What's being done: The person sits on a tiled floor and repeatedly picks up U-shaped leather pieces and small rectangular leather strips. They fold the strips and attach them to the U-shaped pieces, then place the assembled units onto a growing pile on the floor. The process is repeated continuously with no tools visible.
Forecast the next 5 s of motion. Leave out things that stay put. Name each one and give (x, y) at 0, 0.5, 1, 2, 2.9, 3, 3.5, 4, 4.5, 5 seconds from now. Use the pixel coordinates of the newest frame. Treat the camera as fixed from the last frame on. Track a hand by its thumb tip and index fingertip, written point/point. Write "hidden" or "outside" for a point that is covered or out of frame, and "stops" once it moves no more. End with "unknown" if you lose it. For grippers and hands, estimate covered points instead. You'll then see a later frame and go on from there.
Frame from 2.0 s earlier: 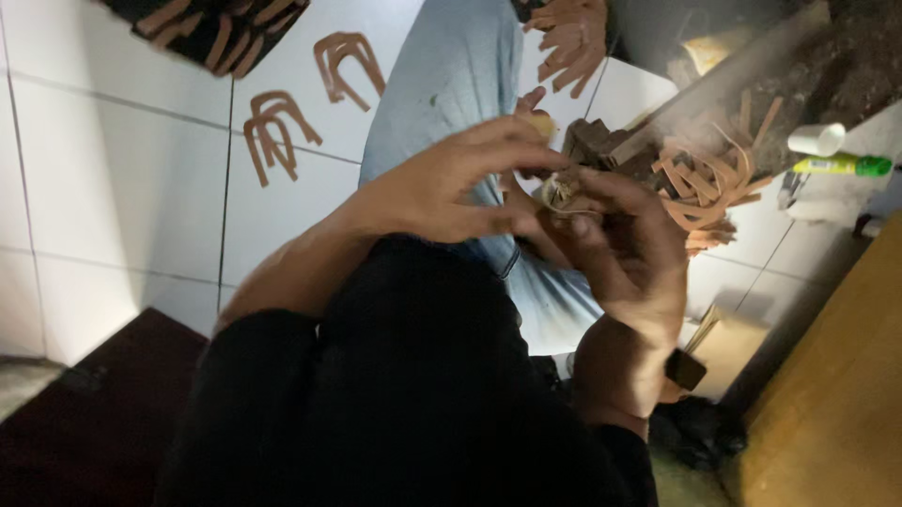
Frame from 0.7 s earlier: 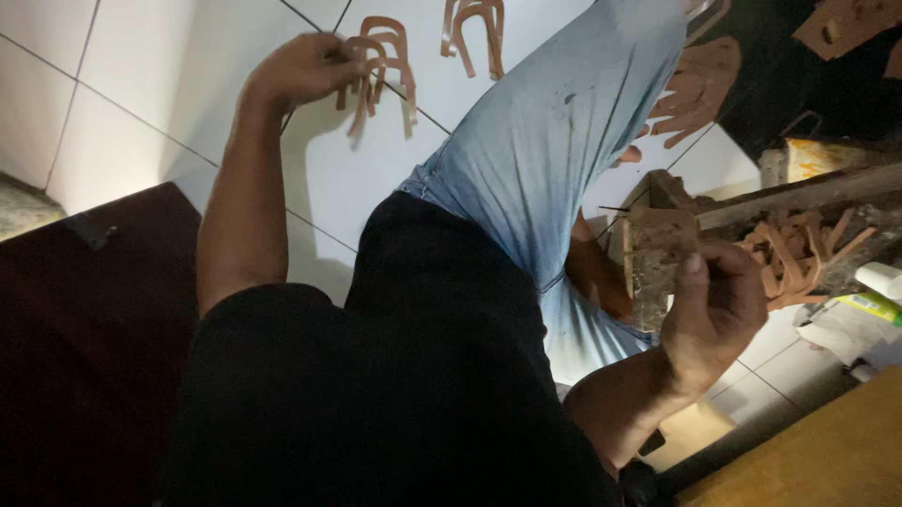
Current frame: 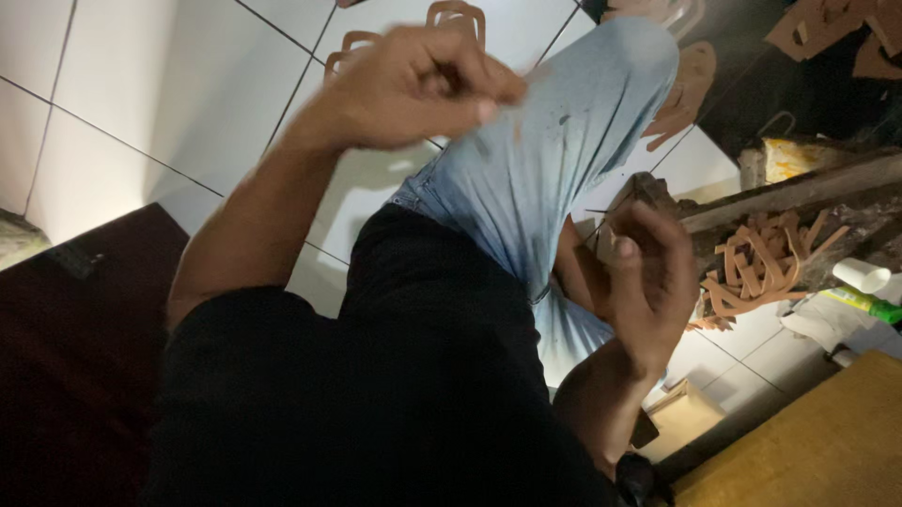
tan U-shaped leather piece: (510, 110) (477, 32) hidden hidden hidden hidden hidden hidden hidden hidden
tan U-shaped leather piece: hidden hidden hidden (845, 429) (855, 468) (852, 459) (809, 431) (807, 409) (820, 426) (707, 387)
tan U-shaped leather piece: hidden hidden hidden (793, 401) (792, 443) (796, 432) (756, 403) (760, 389) (780, 407) (687, 379)
left hand: (491, 109)/(479, 104) (455, 35)/(452, 31) (460, 21)/(456, 6) (763, 360)/(805, 352) (802, 402)/(808, 396) (795, 401)/(803, 394) (795, 411)/(794, 406) (762, 381)/(778, 370) (790, 344)/(830, 347) (702, 400)/(706, 386)
right hand: (623, 239)/(638, 207) (632, 268)/(637, 245) (752, 330)/(758, 327) (820, 395)/(836, 397) (802, 418)/(807, 408) (802, 419)/(805, 409) (782, 409)/(790, 411) (792, 419)/(804, 429) (783, 421)/(815, 433) (692, 347)/(706, 324)

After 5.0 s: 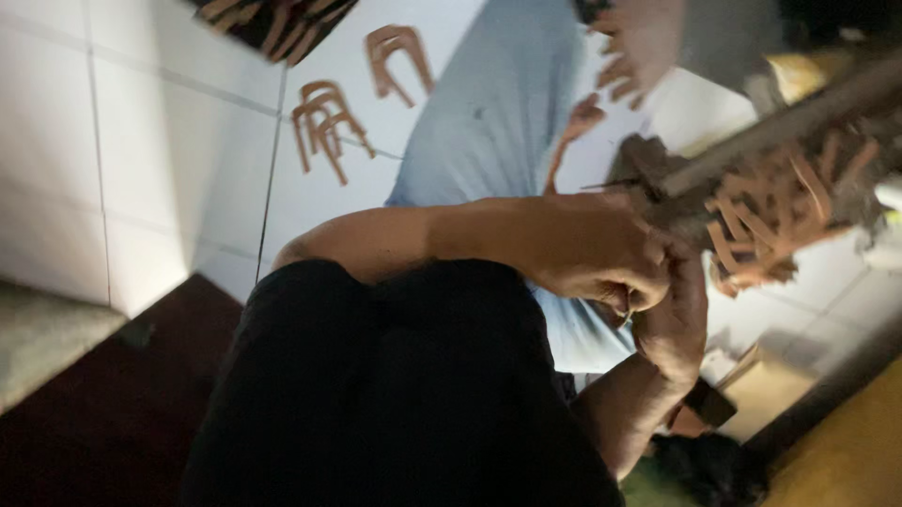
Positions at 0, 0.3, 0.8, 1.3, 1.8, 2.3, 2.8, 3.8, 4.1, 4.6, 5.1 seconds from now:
tan U-shaped leather piece: (627, 303) (504, 267) (257, 116) (253, 114) hidden hidden hidden hidden hidden hidden hidden
tan U-shaped leather piece: (631, 303) (541, 222) (543, 162) (451, 198) (325, 36) (360, 30) hidden hidden hidden hidden hidden
tan U-shaped leather piece: hidden hidden hidden hidden hidden hidden hidden (722, 294) (762, 282) (762, 299) (715, 295)
tan U-shaped leather piece: hidden hidden hidden hidden hidden hidden hidden (724, 296) (764, 284) (764, 301) (720, 298)
left hand: (634, 318)/(638, 304) (451, 295)/(457, 288) (283, 129)/(288, 130) (439, 234)/(472, 177) (313, 41)/(342, 33) (371, 50)/(368, 35) outside (770, 284)/(802, 261) (745, 284)/(771, 263) (755, 311)/(785, 298) (710, 288)/(716, 286)
right hand: (642, 270)/(652, 242) (598, 213)/(600, 206) (576, 181)/(578, 172) (468, 207)/(475, 184) (504, 208)/(512, 180) (516, 216)/(522, 193) (727, 248)/(733, 244) (712, 309)/(737, 299) (749, 295)/(779, 296) (749, 301)/(769, 305) (725, 295)/(741, 304)

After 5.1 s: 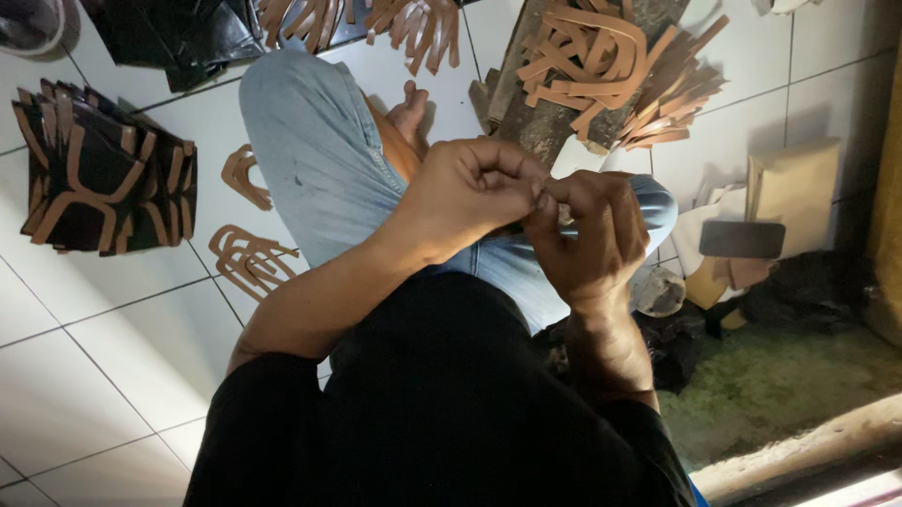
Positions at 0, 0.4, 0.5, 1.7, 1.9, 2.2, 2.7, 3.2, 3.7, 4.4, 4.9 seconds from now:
tan U-shaped leather piece: (544, 194) (466, 139) (456, 142) (538, 180) (540, 192) (524, 215) (490, 146) (504, 133) outside (434, 61) (354, 10)
tan U-shaped leather piece: (550, 194) (732, 180) (765, 186) (543, 189) (545, 197) (535, 206) (577, 146) (587, 164) (603, 131) (516, 98) (522, 62)
left hand: (537, 192)/(546, 184) (425, 142)/(433, 139) (394, 139)/(400, 139) (541, 207)/(565, 217) (543, 228)/(562, 239) (509, 234)/(538, 261) (452, 157)/(454, 124) (448, 123)/(472, 114) (385, 80)/outside (451, 53)/(435, 47) outside
right hand: (551, 189)/(560, 190) (795, 166)/(814, 163) (844, 166)/(854, 162) (592, 215)/(572, 169) (584, 184)/(562, 152) (553, 208)/(538, 183) (648, 166)/(614, 129) (617, 208)/(623, 166) (592, 123)/(597, 96) (530, 36)/(538, 18) (545, 59)/(561, 11)

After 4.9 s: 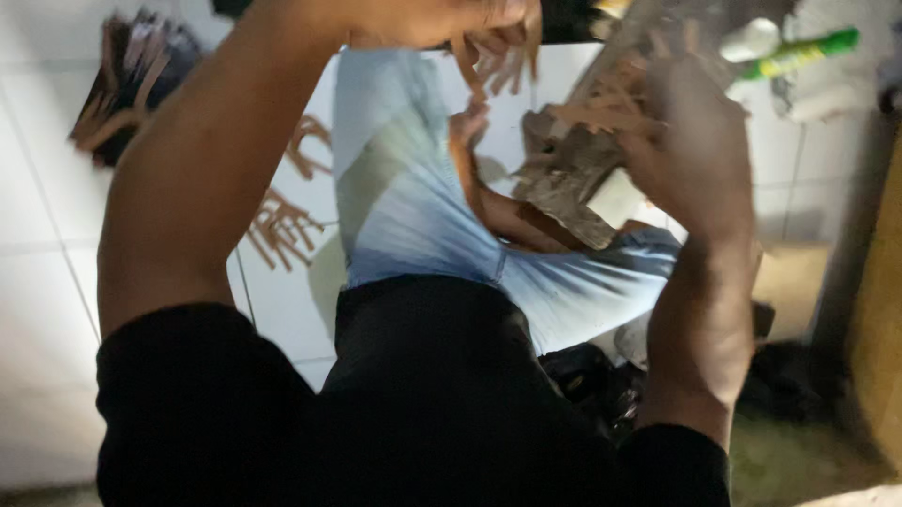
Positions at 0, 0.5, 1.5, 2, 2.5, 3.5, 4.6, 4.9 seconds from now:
tan U-shaped leather piece: (500, 35) (220, 132) (202, 151) hidden hidden hidden hidden hidden
tan U-shaped leather piece: (599, 117) (541, 159) (377, 146) (300, 202) (189, 265) hidden hidden hidden
left hand: (509, 9)/(505, 24) (236, 103)/(255, 114) (366, 155)/(364, 124) (301, 220)/(284, 166) (210, 276)/(215, 270) (273, 116)/(278, 94) (681, 167)/(687, 140) (680, 169)/(702, 135)
right hand: (619, 118)/(645, 82) (549, 159)/(555, 134) (389, 156)/(386, 128) (347, 190)/(337, 163) (296, 241)/(292, 194) (713, 114)/(719, 98) (698, 176)/(714, 162) (691, 172)/(705, 159)

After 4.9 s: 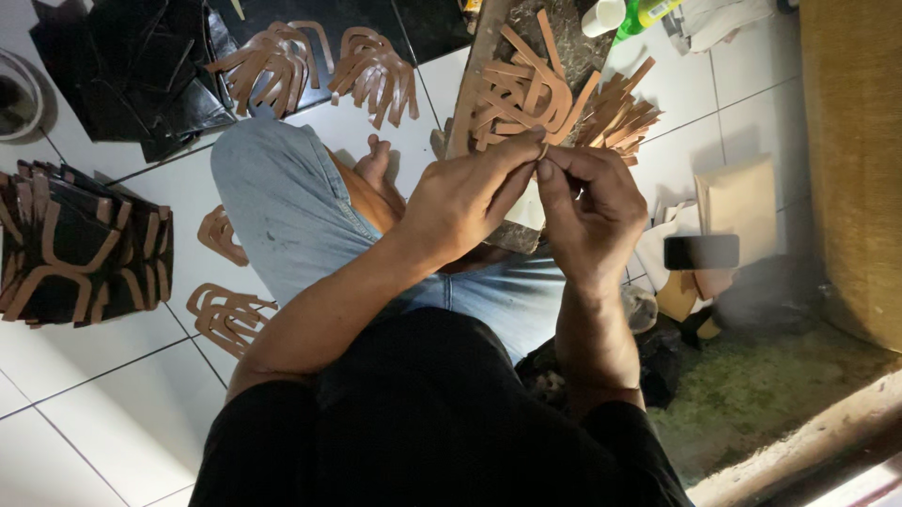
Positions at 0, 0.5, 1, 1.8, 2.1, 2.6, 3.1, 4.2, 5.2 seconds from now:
tan U-shaped leather piece: (543, 149) (546, 163) (529, 154) (501, 163) (515, 157) (473, 147) (454, 181) (31, 394) hidden
tan U-shaped leather piece: (545, 149) (549, 163) (581, 153) (501, 172) (517, 159) (535, 142) (470, 182) (122, 402) (156, 251)
left hand: (530, 171)/(530, 140) (540, 187)/(547, 157) (500, 170)/(501, 155) (490, 164)/(496, 151) (502, 183)/(505, 163) (458, 182)/(454, 170) (452, 168)/(458, 163) outside (160, 244)/(163, 242)
right hand: (546, 168)/(553, 153) (552, 170)/(561, 158) (620, 151)/(614, 143) (511, 240)/(515, 235) (525, 181)/(535, 148) (574, 160)/(577, 149) (484, 197)/(489, 162) (124, 403)/(110, 398) (287, 287)/(280, 274)

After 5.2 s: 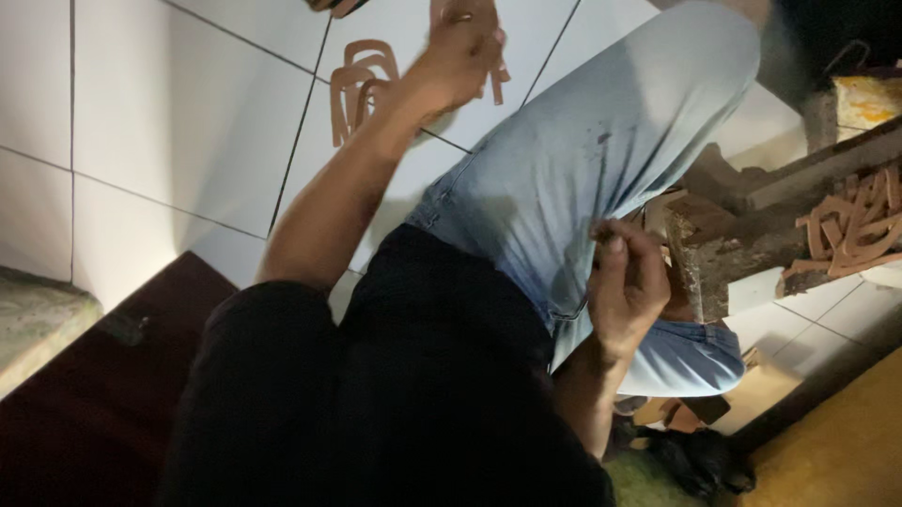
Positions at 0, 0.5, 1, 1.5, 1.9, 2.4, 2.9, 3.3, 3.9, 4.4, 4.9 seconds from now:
tan U-shaped leather piece: hidden hidden hidden outside (857, 307) outside outside outside (814, 324) outside outside
left hand: (490, 34)/(492, 34) (675, 222)/(799, 175) outside (844, 297)/(839, 271) (890, 294)/outside (877, 339)/outside (874, 350)/outside (888, 371)/outside (789, 301)/(791, 286) (711, 200)/(792, 144) (797, 325)/(837, 329)
right hand: (614, 237)/(613, 217) (826, 310)/(840, 302) (892, 289)/outside outside (880, 320)/(894, 314) (884, 350)/outside (875, 358)/(899, 360) (879, 365)/(890, 371) (827, 345)/(857, 362) outside outside

